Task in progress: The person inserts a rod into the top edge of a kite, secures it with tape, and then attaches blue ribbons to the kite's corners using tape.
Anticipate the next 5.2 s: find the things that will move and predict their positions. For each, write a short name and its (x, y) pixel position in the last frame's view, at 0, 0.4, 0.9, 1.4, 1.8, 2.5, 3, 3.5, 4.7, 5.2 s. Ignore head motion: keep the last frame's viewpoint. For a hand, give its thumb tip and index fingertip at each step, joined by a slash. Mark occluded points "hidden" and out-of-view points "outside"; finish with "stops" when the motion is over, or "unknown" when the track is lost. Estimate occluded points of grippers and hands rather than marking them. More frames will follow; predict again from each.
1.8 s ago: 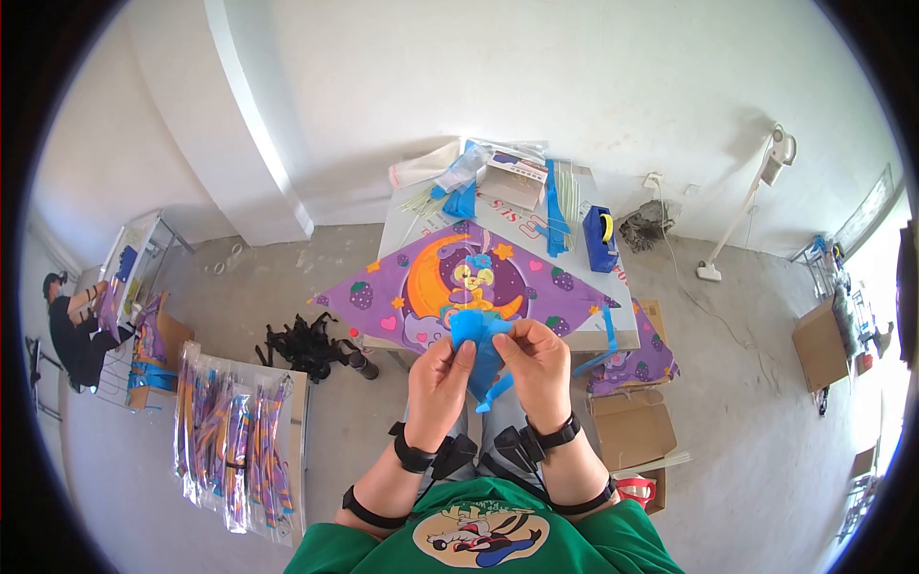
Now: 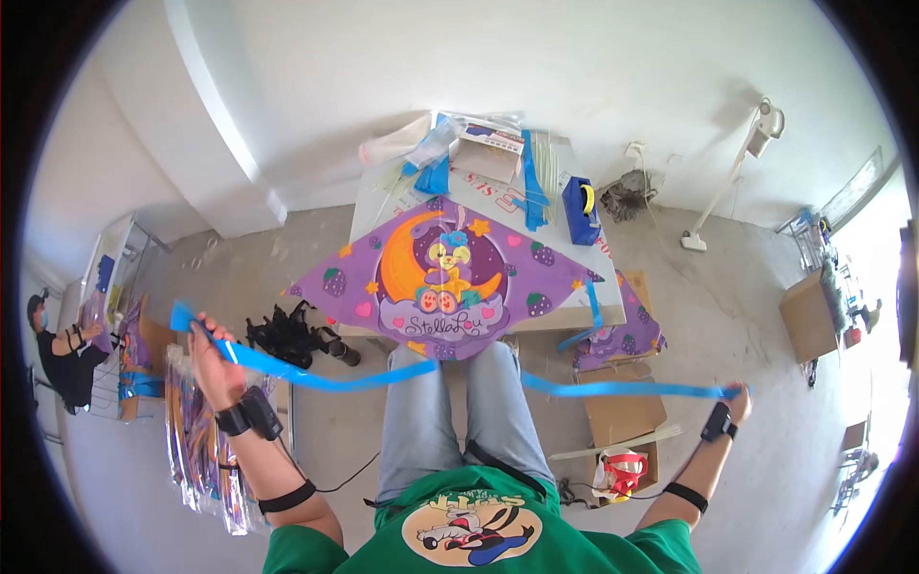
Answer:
single blue ribbon: (632, 389) (690, 391) hidden hidden hidden hidden hidden hidden (573, 352) (537, 355)
bunch of blue ribbons: (280, 370) (387, 275) (469, 236) (482, 335) (499, 373) (490, 368) (468, 328) (470, 342) (485, 353) (444, 184)
left hand: (195, 319)/(204, 312) (380, 243)/(402, 246) (476, 147)/(504, 160) (413, 275)/(389, 235) (502, 383)/(517, 330) (475, 327)/(491, 314) (472, 278)/(501, 281) (441, 289)/(438, 264) (485, 291)/(493, 297) (519, 261)/(527, 269)
right hand: (742, 384)/(738, 382) (652, 351)/(656, 334) (514, 329)/(498, 310) (532, 360)/(527, 362) (527, 357)/(521, 357) (616, 326)/(614, 317) (525, 372)/(531, 330) (503, 358)/(509, 351) (588, 337)/(581, 331) (559, 342)/(571, 313)

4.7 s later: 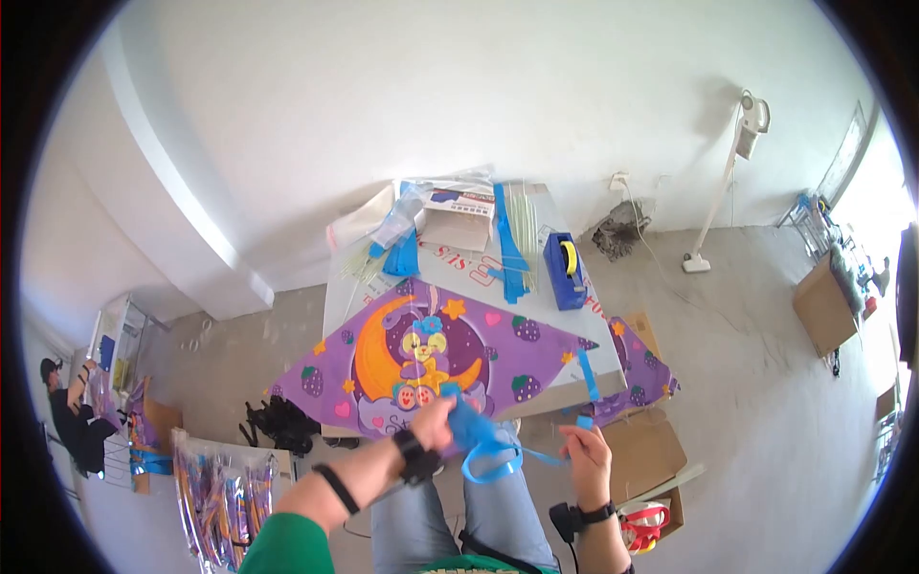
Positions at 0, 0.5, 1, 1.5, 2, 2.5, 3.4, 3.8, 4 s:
purple cartoon kite: (427, 359) (427, 359) (427, 359) (426, 367) (451, 366) (477, 364) (481, 369) (493, 373) (493, 375)
single blue ribbon: (553, 458) (512, 464) (403, 451) (368, 487) (410, 491) (387, 483) (376, 483) stops
bunch of blue ribbons: (478, 435) (414, 258) stops
left hand: (456, 391)/(466, 396) (483, 364)/(495, 368) (391, 454)/(393, 451) (273, 447)/(278, 448) (315, 420)/(320, 424) (326, 406)/(326, 413) (324, 406)/(319, 414) stops
right hand: (570, 439)/(562, 433) (537, 447)/(549, 413) (407, 464)/(412, 421) (485, 399)/(487, 370) unknown

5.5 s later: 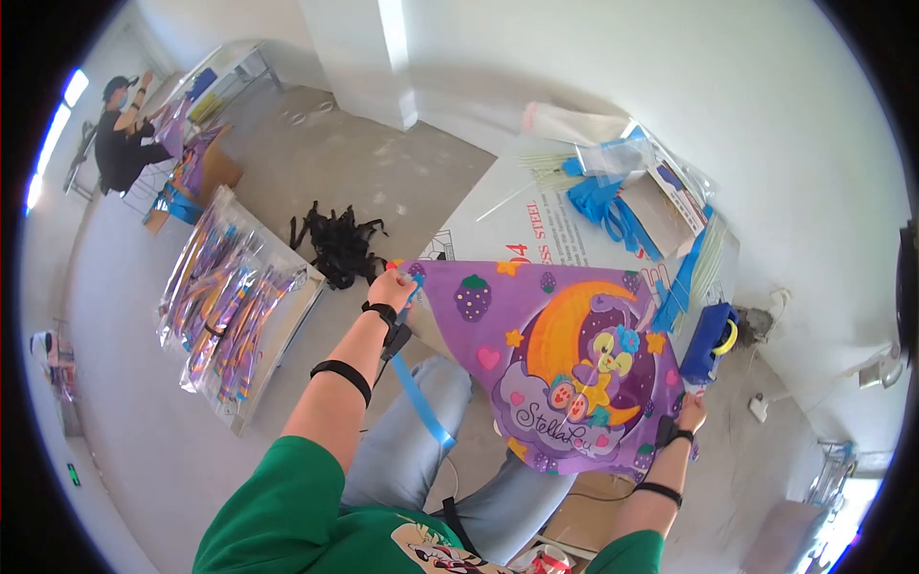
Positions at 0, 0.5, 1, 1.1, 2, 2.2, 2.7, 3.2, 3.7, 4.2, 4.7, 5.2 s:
purple cartoon kite: (589, 364) (576, 360) (550, 352) (541, 349) (517, 342) (516, 342) (514, 343) (516, 343) (515, 343) (521, 344) (557, 356) (583, 373)
single blue ribbon: (416, 399) (419, 397) (418, 393) (416, 392) (404, 385) (403, 385) (403, 385) (404, 386) (403, 386) (403, 387) (410, 392) (389, 375)
piece of clear tape: hidden (645, 401) (524, 298) (470, 267) (408, 268) (409, 270) (409, 272) (409, 273) (409, 275) (417, 278) hidden hidden
left hand: (414, 284)/(401, 289) (412, 287)/(397, 288) (415, 285)/(400, 285) (415, 285)/(400, 284) (415, 286)/(403, 286) (415, 286)/(402, 285) (415, 286)/(403, 286) (415, 286)/(403, 285) (415, 286)/(403, 285) (413, 286)/(401, 284) (410, 287)/(396, 292) (368, 342)/(377, 341)
right hand: (690, 393)/(687, 395) (651, 395)/(648, 391) (526, 312)/(516, 294) (479, 290)/(470, 272) (419, 269)/(408, 258) (419, 269)/(409, 260) (420, 269)/(409, 261) (421, 271)/(410, 261) (420, 274)/(412, 262) (424, 276)/(434, 242) (547, 358)/(558, 355) (605, 462)/(615, 457)

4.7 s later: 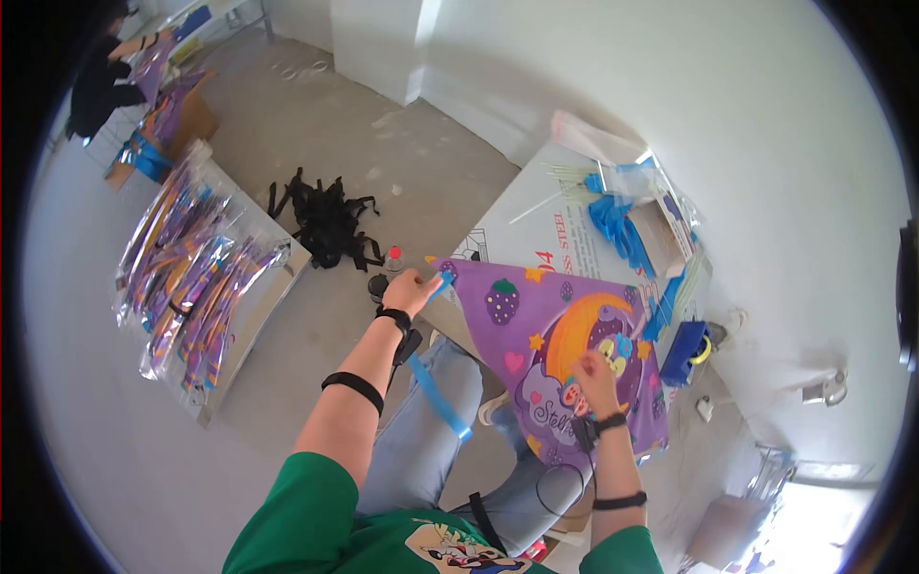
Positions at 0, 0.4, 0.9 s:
purple cartoon kite: (583, 362) (590, 374) (598, 378)
single blue ribbon: (434, 392) (413, 374) (357, 323)
left hand: (439, 284)/(418, 286) (394, 340)/(401, 339) (238, 363)/(241, 349)
right hand: (574, 363)/(583, 360) (605, 451)/(613, 447) (613, 464)/(621, 461)

